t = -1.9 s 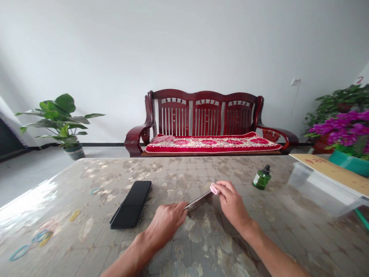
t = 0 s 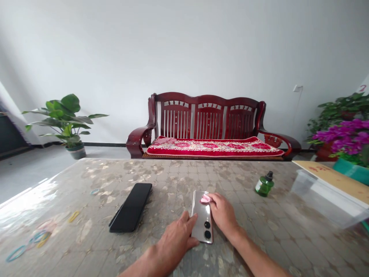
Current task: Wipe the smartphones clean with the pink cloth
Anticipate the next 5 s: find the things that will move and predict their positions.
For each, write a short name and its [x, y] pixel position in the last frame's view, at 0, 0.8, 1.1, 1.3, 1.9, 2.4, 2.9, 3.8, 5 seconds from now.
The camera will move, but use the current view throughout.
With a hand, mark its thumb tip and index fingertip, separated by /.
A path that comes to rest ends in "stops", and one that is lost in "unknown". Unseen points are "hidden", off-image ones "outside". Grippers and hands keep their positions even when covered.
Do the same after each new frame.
small pink cloth: [206, 199] [200, 207] [198, 201] [197, 195] [193, 194] [200, 196] [201, 203] [204, 201] [198, 192]
left hand: [193, 243]/[198, 215] [201, 238]/[204, 227] [200, 238]/[204, 227] [198, 240]/[202, 228] [199, 242]/[202, 230] [200, 243]/[201, 233] [202, 241]/[203, 233] [199, 242]/[201, 230] [199, 242]/[199, 231]
right hand: [210, 198]/[204, 197] [203, 213]/[199, 217] [200, 202]/[197, 206] [199, 196]/[197, 201] [197, 196]/[193, 202] [203, 199]/[199, 201] [203, 207]/[200, 211] [206, 203]/[201, 208] [197, 193]/[196, 199]

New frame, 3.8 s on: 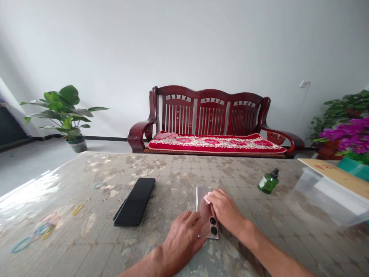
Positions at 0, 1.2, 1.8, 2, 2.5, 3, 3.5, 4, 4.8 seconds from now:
silver-backed smartphone: [206, 212] [207, 211] [206, 210] [207, 211] [206, 211] [206, 210] [204, 211] [204, 210] [198, 205]
small pink cloth: [208, 198] [201, 188] [198, 205] [199, 201] [206, 210] [207, 211] [206, 211] [205, 213] [210, 202]
left hand: [203, 238]/[206, 226] [204, 238]/[204, 227] [206, 236]/[205, 227] [207, 235]/[206, 226] [206, 230]/[207, 227] [207, 233]/[206, 225] [191, 207]/[197, 211] [200, 202]/[211, 197] [191, 219]/[188, 205]
right hand: [210, 199]/[205, 204] [201, 189]/[199, 195] [201, 204]/[198, 210] [202, 202]/[199, 207] [209, 209]/[205, 216] [211, 211]/[208, 218] [211, 212]/[207, 218] [208, 215]/[206, 220] [216, 204]/[209, 207]

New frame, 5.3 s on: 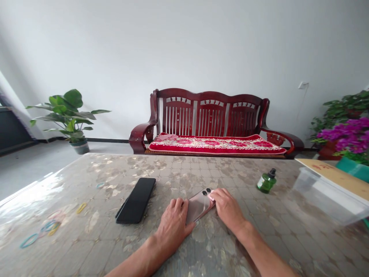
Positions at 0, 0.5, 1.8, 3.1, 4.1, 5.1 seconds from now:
silver-backed smartphone: [197, 206] [199, 208] [207, 213] [206, 212] [205, 210] [197, 201]
small pink cloth: [212, 195] [210, 194] [199, 191] [207, 193] [211, 198] [208, 190]
left hand: [191, 223]/[189, 205] [196, 231]/[192, 209] [200, 234]/[203, 235] [201, 236]/[204, 235] [208, 234]/[206, 211] [186, 212]/[190, 202]
right hand: [215, 199]/[207, 200] [213, 197]/[206, 197] [199, 192]/[198, 196] [204, 200]/[202, 198] [215, 200]/[208, 200] [215, 192]/[207, 189]

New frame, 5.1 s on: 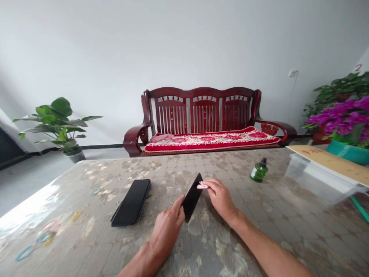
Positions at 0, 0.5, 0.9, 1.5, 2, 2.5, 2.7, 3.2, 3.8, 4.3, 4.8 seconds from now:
silver-backed smartphone: [192, 197] [197, 203] [200, 204] stops
small pink cloth: [202, 185] [200, 193] [200, 195] [199, 197] [198, 193] [196, 196] [193, 187] [192, 187] [194, 193] [196, 190] [197, 190]
left hand: [181, 208]/[185, 198] [189, 225]/[191, 201] [192, 229]/[197, 209] [194, 229]/[197, 218] [195, 228]/[199, 214] stops
right hand: [209, 186]/[201, 184] [201, 196]/[195, 197] [202, 198]/[196, 199] [201, 201]/[195, 202] [202, 195]/[196, 197] [199, 197]/[194, 201] [196, 189]/[192, 192] [194, 190]/[190, 193] [197, 195]/[191, 198] [199, 193]/[192, 194] [204, 191]/[195, 194]

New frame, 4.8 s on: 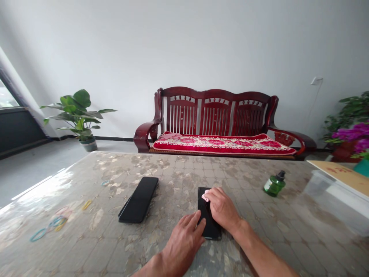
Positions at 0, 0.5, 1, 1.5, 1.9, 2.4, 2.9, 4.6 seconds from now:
small pink cloth: [206, 195] [206, 196] [205, 195] [206, 196] [207, 191] [207, 193] [203, 207] [217, 188]
left hand: [201, 238]/[206, 222] [202, 238]/[206, 222] [200, 238]/[207, 222] [201, 238]/[208, 223] [202, 238]/[208, 224] [203, 237]/[208, 224] [203, 235]/[206, 231] [205, 192]/[198, 183]
right hand: [213, 198]/[203, 200] [213, 200]/[203, 200] [209, 200]/[203, 200] [209, 198]/[203, 200] [211, 192]/[204, 195] [211, 194]/[205, 198] [208, 208]/[201, 212] [213, 208]/[208, 198]

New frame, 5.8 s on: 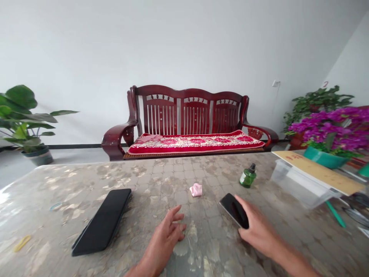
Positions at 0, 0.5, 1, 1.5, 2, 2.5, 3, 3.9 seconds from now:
silver-backed smartphone: [238, 213] [276, 204] [273, 202] [276, 205] stops
black smartphone: [104, 220] [104, 220] [104, 220] [104, 220] [104, 220] [110, 217] [111, 214] [169, 213]
left hand: [185, 224]/[181, 208] [189, 229]/[185, 213] [188, 230]/[187, 217] [188, 231]/[188, 218] [138, 206]/[142, 190] [122, 211]/[114, 193] [119, 207]/[111, 190] [174, 216]/[172, 196]
right hand: [245, 227]/[235, 196] [274, 207]/[270, 187] [267, 201]/[265, 188] [242, 200]/[237, 196] [195, 194]/[191, 191] [196, 191]/[191, 192] stops

